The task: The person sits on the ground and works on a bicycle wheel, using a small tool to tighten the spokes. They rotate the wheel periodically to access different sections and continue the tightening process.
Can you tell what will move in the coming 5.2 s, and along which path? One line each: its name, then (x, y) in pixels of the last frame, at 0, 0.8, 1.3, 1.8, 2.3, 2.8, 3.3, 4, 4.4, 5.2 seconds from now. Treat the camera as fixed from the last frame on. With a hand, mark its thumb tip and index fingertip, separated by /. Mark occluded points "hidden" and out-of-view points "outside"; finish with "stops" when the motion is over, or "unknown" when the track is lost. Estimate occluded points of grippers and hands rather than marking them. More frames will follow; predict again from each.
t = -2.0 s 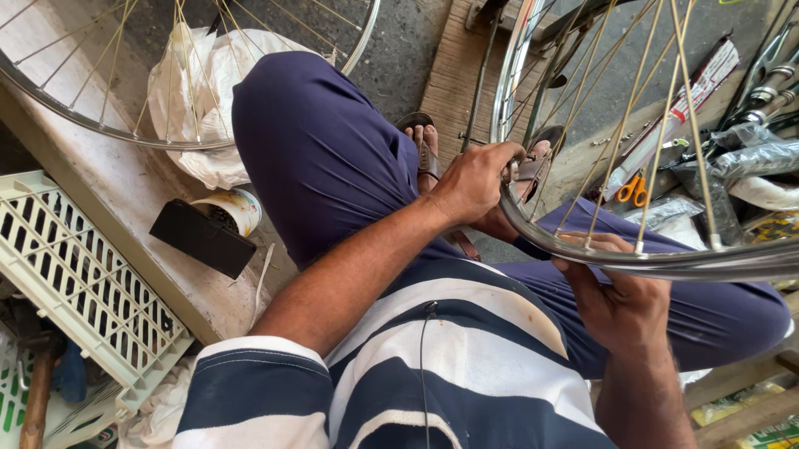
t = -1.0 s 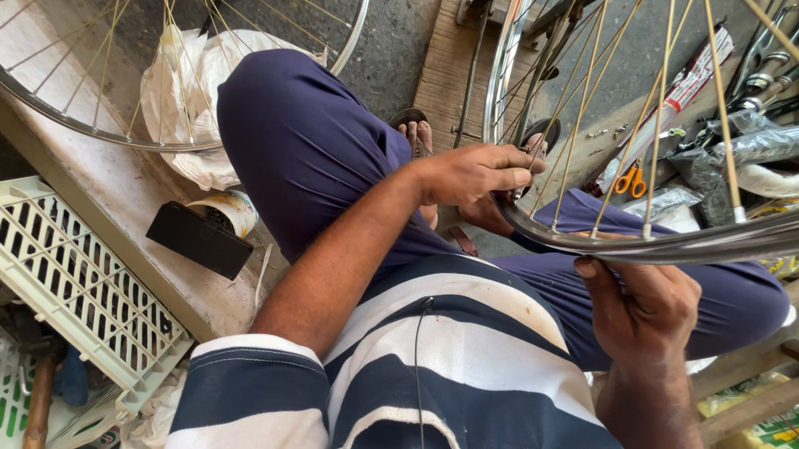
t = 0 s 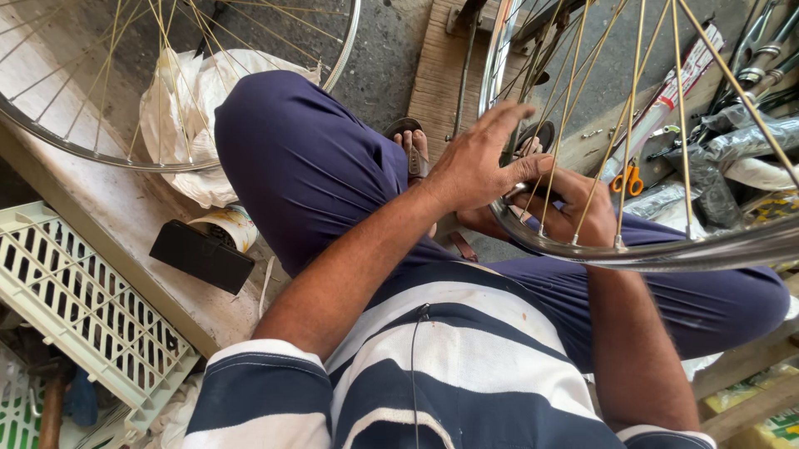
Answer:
silver bicycle wheel with gold spokes: (637, 125) (638, 128) (640, 131) (635, 110) outside outside (578, 72) (579, 140) stops
small round metal spoke wrench: (514, 190) (512, 164) (511, 172) (510, 172) hidden hidden hidden (519, 176) (520, 177) (513, 168)
left hand: (547, 162)/(531, 110) (518, 141)/(519, 127) (520, 147)/(526, 142) (514, 189)/(525, 170) (492, 204)/(493, 178) (589, 180)/(562, 160) (570, 264)/(564, 246) (486, 226)/(486, 212) (485, 229)/(489, 213) unknown
right hand: (517, 199)/(524, 179) (517, 171)/(513, 152) (521, 173)/(519, 155) (528, 184)/(530, 173) (480, 184)/(482, 174) (468, 205)/(480, 178) (501, 174)/(504, 161) (534, 169)/(528, 166) (533, 172)/(528, 167) (526, 162)/(517, 159)

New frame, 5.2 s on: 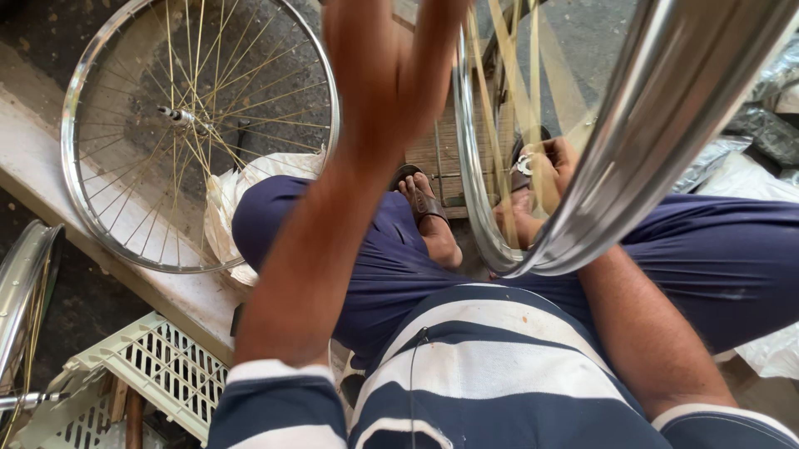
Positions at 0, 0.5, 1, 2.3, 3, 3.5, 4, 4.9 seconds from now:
silver bicycle wheel with gold spokes: (596, 114) (598, 114) (598, 106) (598, 106) (390, 79) (380, 89) (374, 100) (615, 120)
small round metal spoke wrench: (524, 165) (539, 141) hidden hidden hidden hidden hidden hidden
right hand: (533, 156)/(526, 154) (549, 134)/(547, 131) (515, 158)/(517, 148) (501, 177)/(496, 169) (480, 199)/(502, 139) (477, 199)/(496, 141) (472, 198)/(495, 139) (463, 204)/(486, 146)

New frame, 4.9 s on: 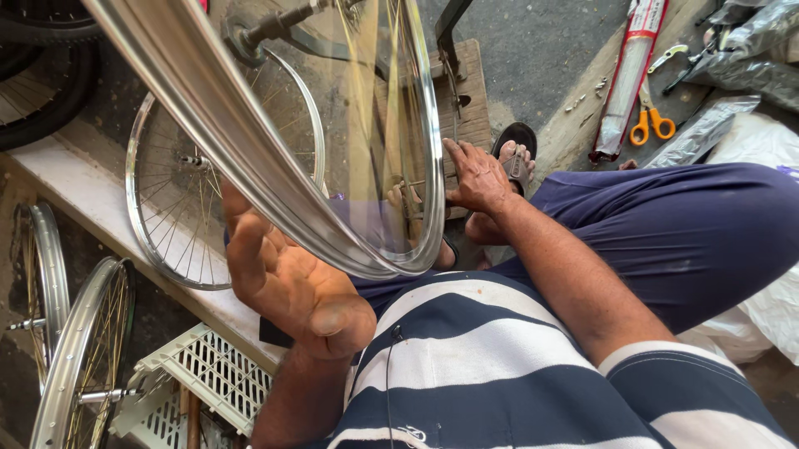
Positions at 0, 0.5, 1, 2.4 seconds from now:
silver bicycle wheel with gold spokes: (306, 112) outside (254, 73) (254, 73)
left hand: (332, 312)/(248, 216) (375, 227)/(176, 179) (258, 85)/(210, 48) (277, 59)/(265, 61)
right hand: (436, 197)/(450, 137) (445, 147)/(439, 99) outside outside

